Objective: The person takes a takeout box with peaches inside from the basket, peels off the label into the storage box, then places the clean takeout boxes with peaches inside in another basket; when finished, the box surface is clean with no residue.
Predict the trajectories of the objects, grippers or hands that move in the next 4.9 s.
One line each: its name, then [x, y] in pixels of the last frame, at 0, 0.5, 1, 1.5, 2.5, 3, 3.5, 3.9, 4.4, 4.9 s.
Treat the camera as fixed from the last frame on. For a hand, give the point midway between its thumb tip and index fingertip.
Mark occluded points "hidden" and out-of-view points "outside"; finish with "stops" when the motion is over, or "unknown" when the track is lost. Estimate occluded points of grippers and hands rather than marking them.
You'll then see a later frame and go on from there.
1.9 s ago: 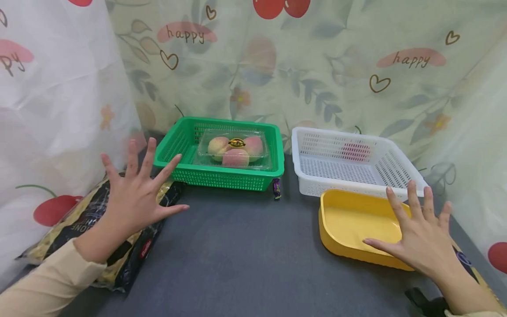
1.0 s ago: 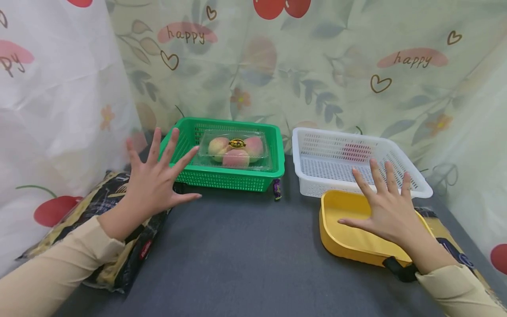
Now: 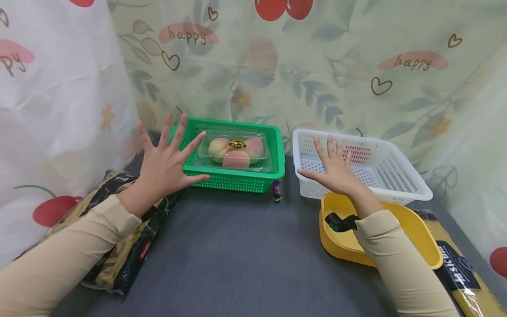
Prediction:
clear plastic box of peaches: [234, 151] [234, 151] [234, 151] [234, 151] [234, 151] [235, 150] [235, 149] [233, 145] [229, 138] [225, 136]
black and yellow sticker label: [238, 144] [238, 144] [238, 144] [238, 144] [238, 144] [237, 143] [237, 142] [234, 136] [230, 128] [226, 126]
left hand: [208, 155] [212, 141] [215, 131] [215, 124] [209, 134] unknown
right hand: [306, 154] [283, 139] [274, 141] [277, 152] stops

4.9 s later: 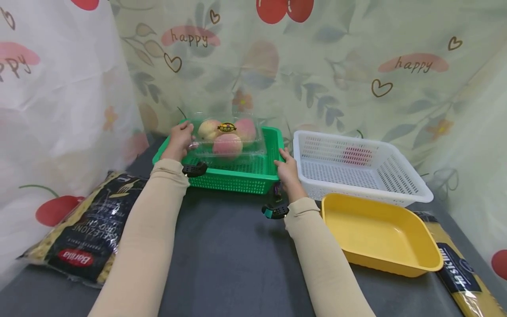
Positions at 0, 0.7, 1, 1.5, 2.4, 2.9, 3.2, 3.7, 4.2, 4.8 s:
clear plastic box of peaches: [226, 137] [225, 128] [225, 130] [217, 145] [206, 191] [204, 222] [204, 237] [218, 244] [246, 249] [269, 247]
black and yellow sticker label: [227, 128] [225, 118] [225, 120] [217, 136] [205, 180] [204, 211] [207, 224] [219, 233] [248, 237] [272, 234]
left hand: [192, 124] [187, 115] [184, 114] [176, 124] [161, 165] [161, 189] [164, 201] [178, 210] [204, 216] [223, 222]

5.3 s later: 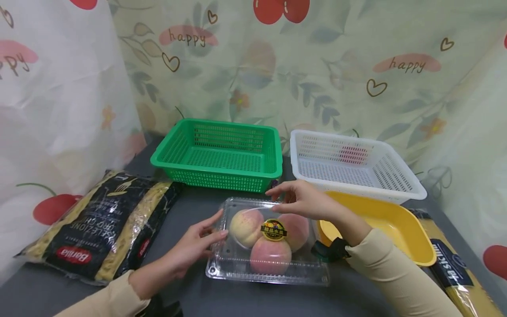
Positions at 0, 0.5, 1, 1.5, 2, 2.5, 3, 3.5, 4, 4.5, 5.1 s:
right hand: [269, 203] [271, 221] [270, 221] [271, 222] [274, 222] [276, 222] [279, 221] [278, 221] [278, 222] [279, 225] [278, 219]

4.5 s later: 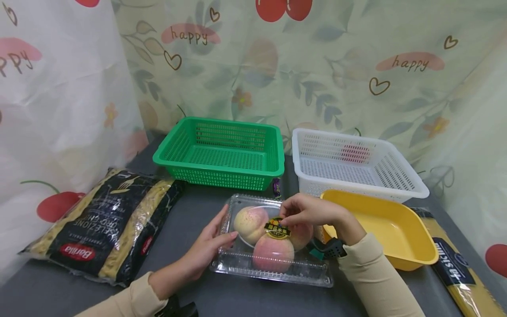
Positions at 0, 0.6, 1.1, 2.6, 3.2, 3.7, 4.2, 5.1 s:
black and yellow sticker label: [277, 229] [277, 227] [278, 219] [346, 206] [341, 221] [337, 224] stops
right hand: [281, 223] [280, 217] [283, 214] [340, 196] [339, 210] [341, 213] [356, 200] unknown

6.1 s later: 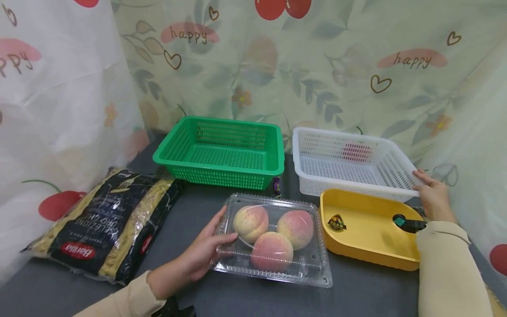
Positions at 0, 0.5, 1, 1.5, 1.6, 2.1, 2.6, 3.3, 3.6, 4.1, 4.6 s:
clear plastic box of peaches: [272, 240] [270, 242] [269, 232] [281, 205] [286, 197] [313, 177] [339, 158] [349, 147] [352, 149] [344, 152] [342, 155]
left hand: [233, 215] [230, 217] [225, 206] [235, 184] [239, 178] [262, 161] [287, 145] [309, 133] [313, 133] [309, 138] [311, 138]

